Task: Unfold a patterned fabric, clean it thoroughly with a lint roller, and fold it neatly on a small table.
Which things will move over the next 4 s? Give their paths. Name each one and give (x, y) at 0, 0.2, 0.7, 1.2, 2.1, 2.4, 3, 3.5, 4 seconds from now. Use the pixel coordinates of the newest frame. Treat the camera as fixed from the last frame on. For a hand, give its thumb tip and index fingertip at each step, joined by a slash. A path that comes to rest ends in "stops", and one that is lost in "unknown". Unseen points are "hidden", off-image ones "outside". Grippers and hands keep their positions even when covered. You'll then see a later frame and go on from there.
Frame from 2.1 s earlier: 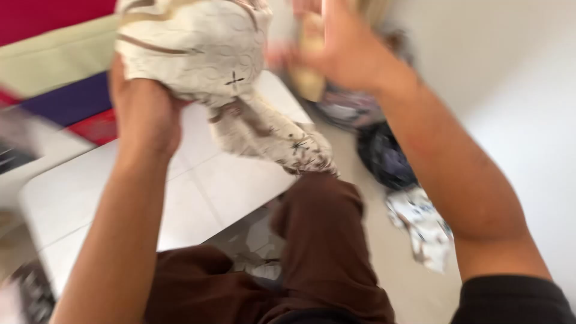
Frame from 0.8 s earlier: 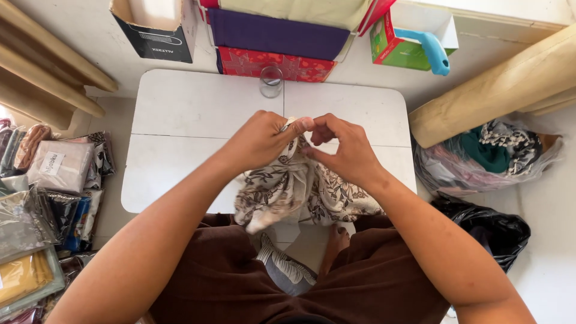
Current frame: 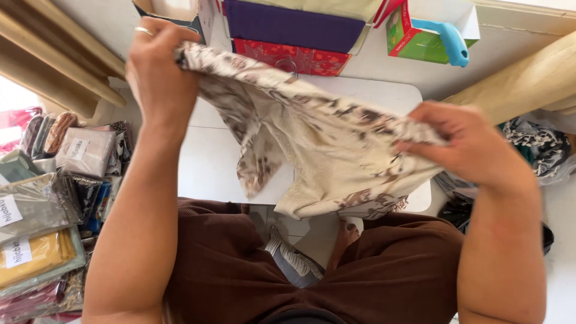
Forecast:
cream floral patterned fabric: (315, 144) (330, 119) (300, 184) (352, 155) (356, 145) (341, 141) (341, 138) (321, 177) (327, 181)
left hand: (191, 56)/(198, 40) (163, 53)/(179, 28) (322, 117)/(340, 153) (327, 146)/(337, 128) (258, 123)/(262, 131) (258, 130)/(233, 130) (246, 136)/(225, 129) (288, 175)/(282, 112) (339, 176)/(347, 139)
right hand: (405, 148)/(408, 135) (461, 106)/(478, 87) (323, 169)/(315, 124) (376, 117)/(378, 122) (459, 93)/(459, 87) (464, 87)/(466, 76) (461, 94)/(464, 82) (358, 146)/(358, 145) (350, 151)/(361, 119)

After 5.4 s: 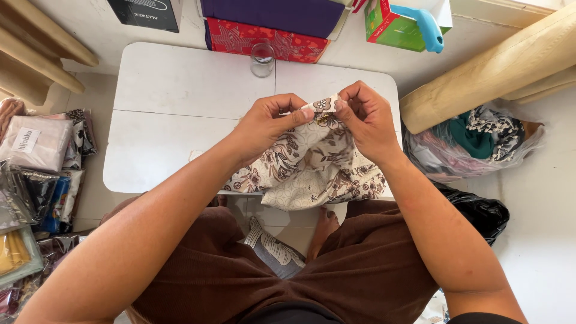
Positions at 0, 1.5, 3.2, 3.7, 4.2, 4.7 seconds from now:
cream floral patterned fabric: (311, 162) (306, 171) (212, 134) (230, 154) (230, 150) (304, 172)
left hand: (310, 114)/(310, 114) (308, 136)/(308, 126) unknown
right hand: (334, 102)/(336, 105) (319, 139)/(322, 116) (365, 106)/(354, 93) (371, 123)/(375, 115) (364, 119)/(357, 111) (327, 126)/(333, 119)

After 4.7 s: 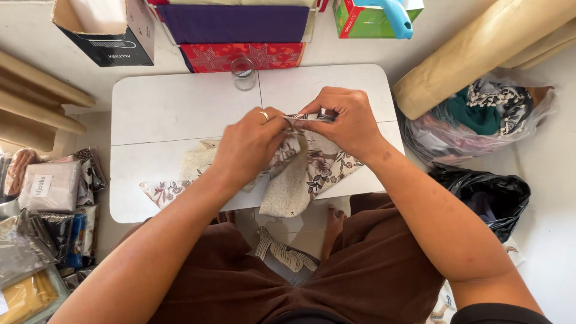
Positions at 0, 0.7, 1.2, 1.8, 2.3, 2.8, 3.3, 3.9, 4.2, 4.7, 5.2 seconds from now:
cream floral patterned fabric: (284, 171) (261, 153) (235, 147) (224, 145) (220, 145) (220, 143) (225, 140) (218, 145) (224, 141) (235, 135) (248, 151)
left hand: (283, 131)/(284, 129) (207, 92)/(207, 102) (140, 81)/(137, 87) (84, 84)/(87, 80) (62, 93)/(60, 88) (54, 94)/(51, 91) (80, 97)/(70, 93) (67, 99)/(59, 101) (76, 102)/(66, 102) (106, 108)/(101, 108) (24, 77)/(38, 88)
right hand: (296, 122)/(301, 114) (309, 124)/(308, 121) (310, 151)/(310, 145) (330, 146)/(335, 138) (340, 131)/(351, 130) (349, 103)/(349, 97) (376, 72)/(372, 90) (358, 105)/(358, 96) (367, 87)/(363, 88) (382, 70)/(379, 68) (445, 61)/(448, 68)

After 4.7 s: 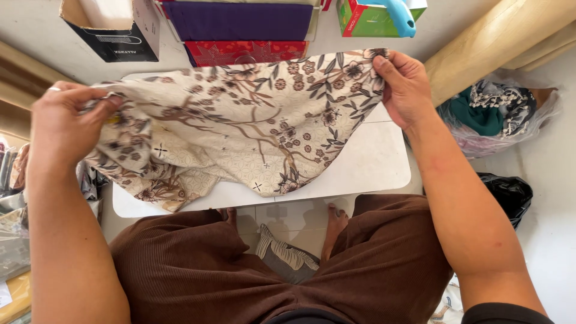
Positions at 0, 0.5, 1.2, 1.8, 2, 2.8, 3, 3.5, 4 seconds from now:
cream floral patterned fabric: (239, 126) (250, 142) (258, 153) (255, 151) (254, 150) (258, 162) (215, 157) (160, 179) (226, 192)
left hand: (117, 100)/(112, 100) (43, 70)/(55, 80) (263, 127)/(263, 134) (273, 136)/(264, 145) (278, 137)/(266, 145) (223, 148)/(219, 147) (95, 112)/(93, 117) outside (190, 186)/(181, 184)
right hand: (379, 62)/(376, 60) (441, 55)/(443, 61) (285, 130)/(286, 129) (283, 133)/(282, 134) (283, 132)/(281, 135) (280, 131)/(276, 163) (277, 171)/(296, 172) (312, 199)/(308, 168) (231, 181)/(211, 178)

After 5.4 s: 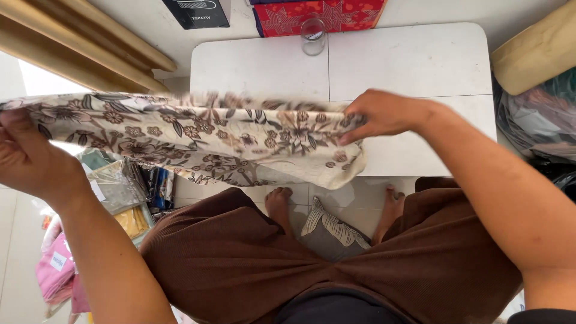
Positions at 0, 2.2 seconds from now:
cream floral patterned fabric: (203, 137) (299, 98)
right hand: (344, 142)/(359, 138) outside

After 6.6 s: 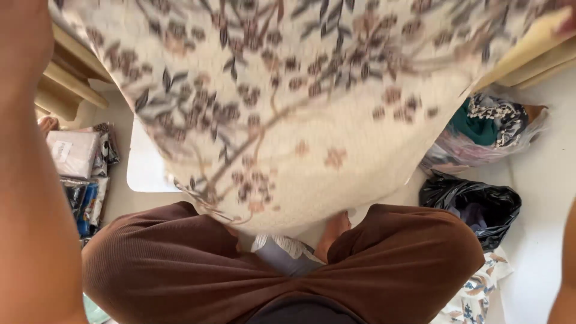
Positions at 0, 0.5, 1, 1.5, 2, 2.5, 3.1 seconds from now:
cream floral patterned fabric: (288, 99) (284, 123) (279, 159) (278, 159) (275, 162) (280, 161) (280, 151)

